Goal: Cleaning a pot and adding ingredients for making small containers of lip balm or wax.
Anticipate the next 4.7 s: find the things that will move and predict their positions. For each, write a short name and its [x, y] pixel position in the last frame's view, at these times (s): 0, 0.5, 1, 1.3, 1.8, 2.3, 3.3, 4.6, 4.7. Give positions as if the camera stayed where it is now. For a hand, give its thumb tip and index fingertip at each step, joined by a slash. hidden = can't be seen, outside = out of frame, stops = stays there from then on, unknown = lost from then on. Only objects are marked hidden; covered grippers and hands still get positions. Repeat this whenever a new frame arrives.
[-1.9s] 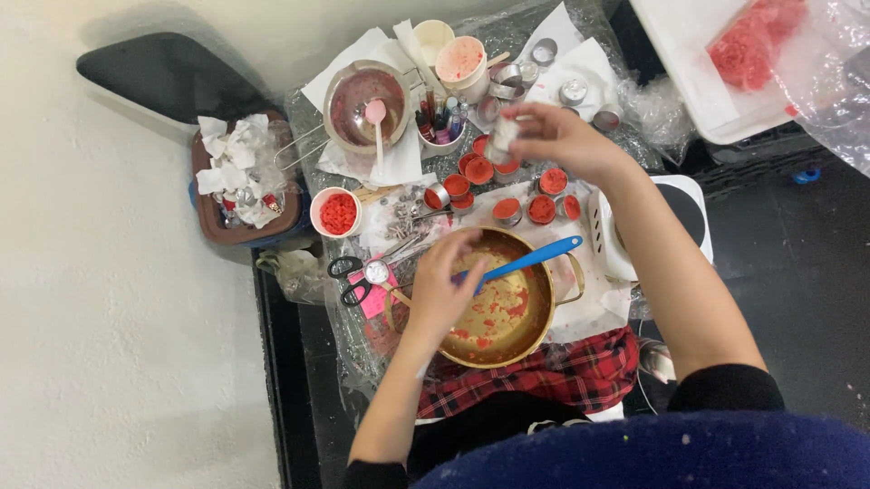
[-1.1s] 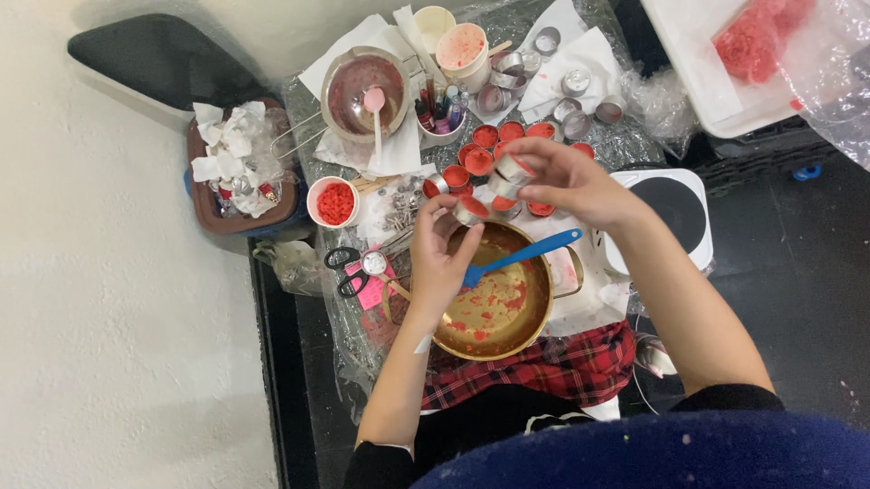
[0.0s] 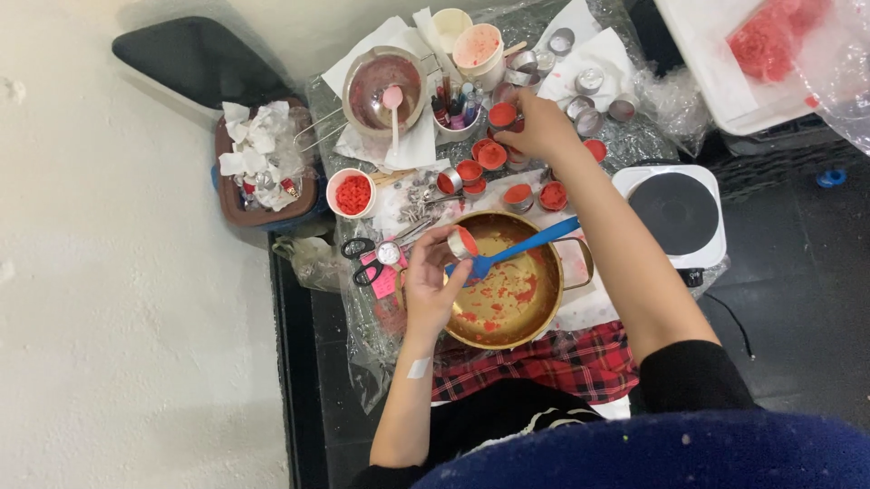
small tin of red wax: [462, 243] [490, 259] [496, 264] [502, 263] [505, 263] [499, 267] [513, 282] stops
left hand: [470, 264]/[449, 229] [493, 275]/[480, 251] [496, 282]/[490, 262] [509, 285]/[505, 270] [508, 284]/[505, 272] [502, 284]/[490, 258] [515, 287]/[510, 273] [509, 297]/[506, 276] [513, 297]/[512, 279]
right hand: [498, 138]/[511, 102] [504, 275]/[505, 254] [522, 275]/[523, 264] [521, 277]/[523, 269] [521, 274]/[527, 268] [535, 268]/[528, 255] [519, 279]/[527, 277] [520, 285]/[514, 253] [519, 281]/[514, 255]

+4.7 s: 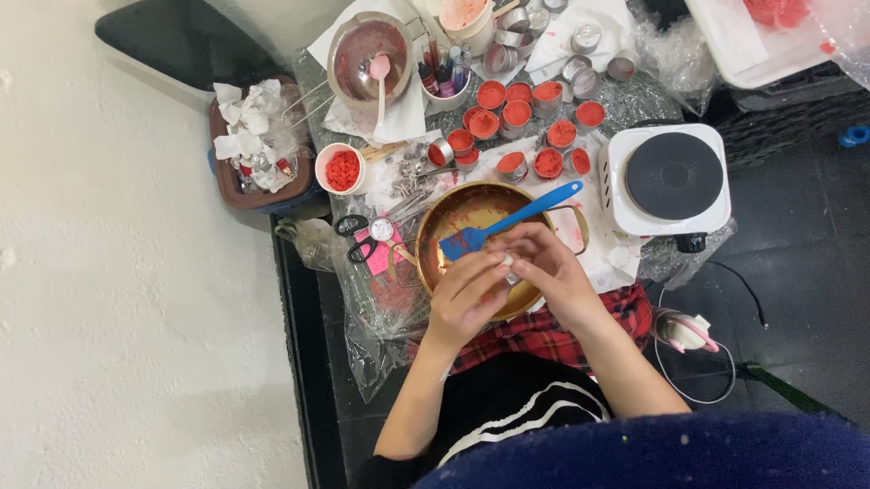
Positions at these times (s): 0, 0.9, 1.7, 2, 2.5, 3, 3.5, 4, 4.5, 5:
small tin of red wax: [510, 268] [494, 258] [474, 249] [478, 252] [490, 260] [488, 261] [493, 261] [472, 254] [481, 263] [486, 268]
left hand: [507, 282]/[503, 263] [493, 276]/[494, 264] [463, 264]/[463, 235] [472, 267]/[468, 237] [486, 275]/[482, 244] [486, 275]/[480, 246] [485, 271]/[487, 246] [460, 265]/[465, 237] [482, 284]/[465, 253] [493, 288]/[473, 273]
right hand: [513, 265]/[508, 239] [508, 265]/[504, 257] [505, 264]/[508, 257] [505, 268]/[508, 253] [503, 276]/[502, 268] [500, 282]/[503, 270] [502, 275]/[507, 273] [528, 259]/[525, 253] [508, 278]/[506, 261] [507, 271]/[501, 258]

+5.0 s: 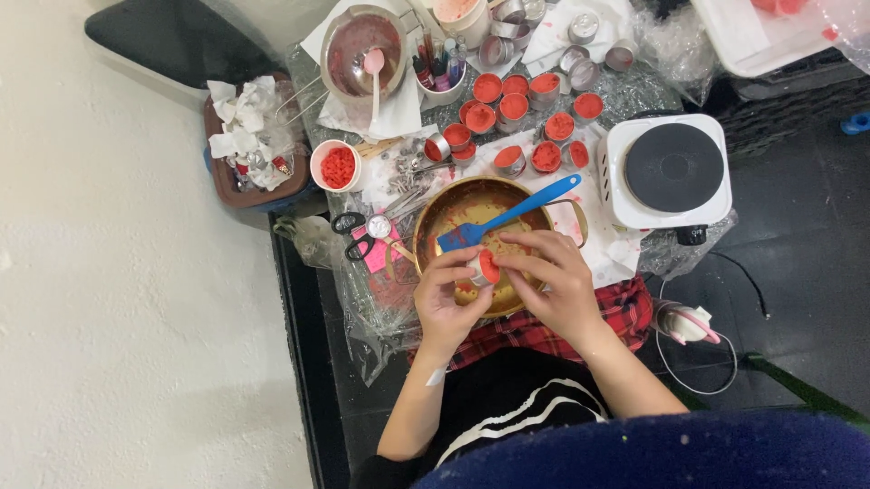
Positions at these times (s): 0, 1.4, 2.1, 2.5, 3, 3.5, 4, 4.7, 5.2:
small tin of red wax: [484, 266] [487, 266] [489, 269] [487, 265] [489, 266] [498, 265] [546, 204] [554, 177] hidden
empty silver tin: hidden hidden hidden hidden hidden [488, 268] [446, 248] [391, 222] [431, 207]
left hand: [492, 286]/[471, 272] [497, 285]/[465, 274] [497, 289]/[466, 276] [493, 285]/[464, 268] [489, 288]/[469, 267] [495, 288]/[477, 265] [425, 258]/[416, 232] [407, 234]/[386, 199] [445, 220]/[432, 184]
right hand: [506, 269]/[499, 256] [510, 274]/[499, 253] [512, 278]/[494, 253] [519, 276]/[513, 250] [499, 289]/[490, 258] [501, 291]/[506, 262] [534, 225]/[537, 182] [558, 203]/[528, 169] [525, 160]/[513, 134]

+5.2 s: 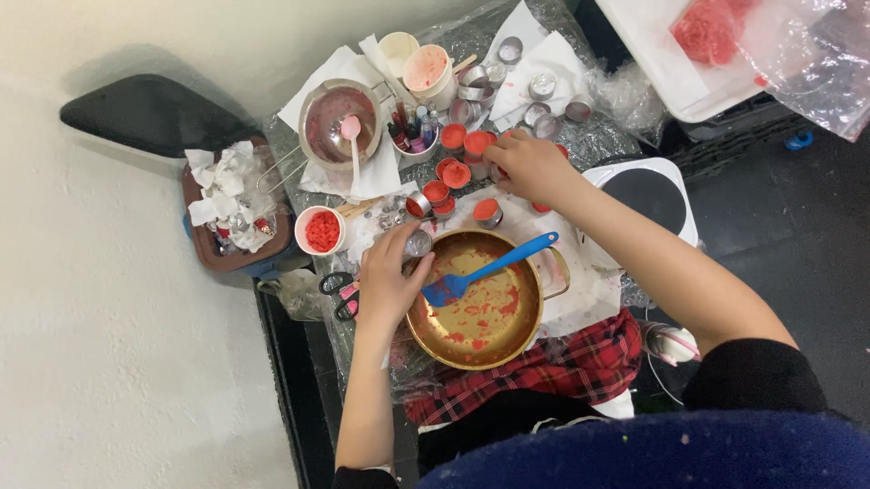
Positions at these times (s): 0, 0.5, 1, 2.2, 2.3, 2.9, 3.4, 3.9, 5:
empty silver tin: [417, 244] hidden hidden hidden [415, 252] [420, 294] [425, 305] [449, 285] [443, 174]
small tin of red wax: [541, 205] [541, 205] [554, 176] hidden hidden hidden hidden hidden hidden
small tin of red wax: [488, 212] [488, 212] [506, 196] [472, 183] stops
left hand: [431, 256]/[416, 222] [429, 233]/[431, 216] [513, 221]/[482, 201] [417, 202]/[404, 176] [429, 253]/[407, 229] [439, 288]/[404, 269] [440, 297]/[405, 276] [460, 280]/[431, 252] [523, 329]/[506, 278]
right hand: [503, 192]/[490, 168] [551, 203]/[551, 184] [528, 197]/[531, 169] [552, 185]/[560, 171] [549, 243]/[563, 246] [500, 327]/[488, 316] [493, 334]/[491, 324] [496, 334]/[497, 325] [539, 279]/[480, 277]

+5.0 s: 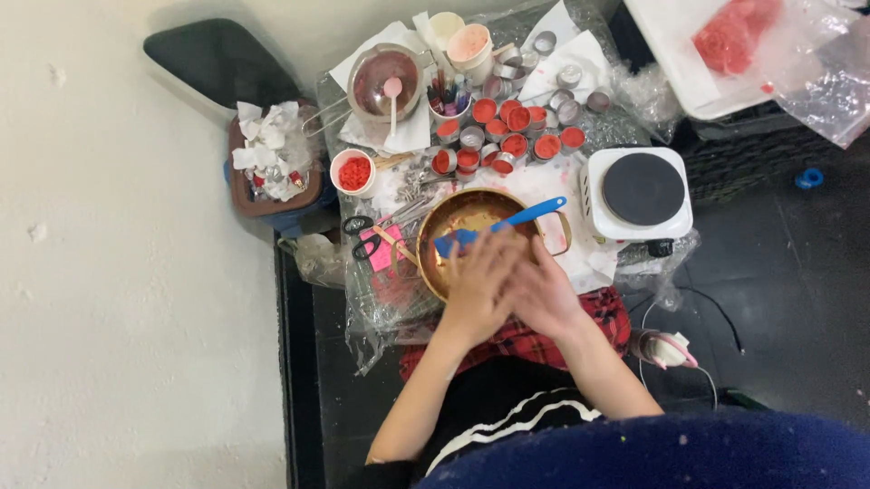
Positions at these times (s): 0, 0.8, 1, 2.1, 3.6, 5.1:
gold two-handled pot: [476, 247] [476, 247] [476, 247] [494, 250] [499, 250] [501, 252]
left hand: [520, 284]/[512, 236] [445, 268]/[429, 241] [438, 235]/[418, 207] [397, 229]/[396, 217] [461, 223]/[450, 216] [459, 269]/[439, 247]
right hand: [541, 240]/[486, 239] [547, 257]/[550, 226] [531, 271]/[531, 242] [542, 251]/[542, 232] [530, 249]/[527, 232] [454, 245]/[453, 239]

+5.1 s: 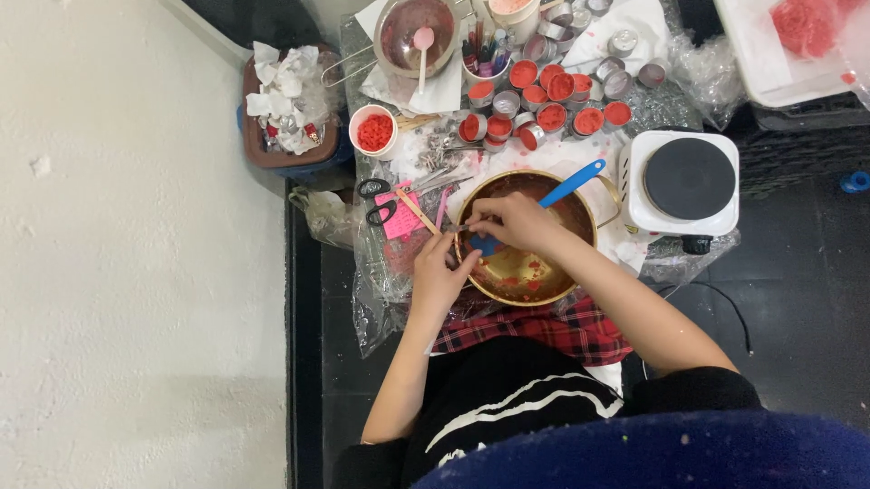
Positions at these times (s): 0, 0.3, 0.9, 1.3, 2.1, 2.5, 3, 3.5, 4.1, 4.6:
gold two-handled pot: [525, 238] [528, 238] [529, 240] [529, 242] [528, 243] [526, 241] [520, 238] [508, 240] stops
blue silicone spatula: [544, 202] [544, 202] [544, 202] [544, 202] [544, 202] [544, 202] [550, 225] [530, 259] [522, 260] [518, 258]
left hand: [478, 254]/[458, 228] [488, 257]/[441, 214] [491, 264]/[452, 217] [488, 268]/[459, 226] [519, 266]/[515, 256] [473, 261]/[469, 231] [474, 236]/[428, 201] [459, 205]/[459, 183] [454, 203]/[467, 175] [460, 201]/[476, 171]
right hand: [475, 227]/[475, 220] [477, 232]/[475, 225] [476, 241]/[475, 235] [488, 249]/[487, 243] [534, 265]/[532, 252] [566, 232]/[562, 223] [530, 194]/[526, 187] [522, 173]/[517, 170] [533, 180]/[536, 177] [548, 181]/[546, 177]

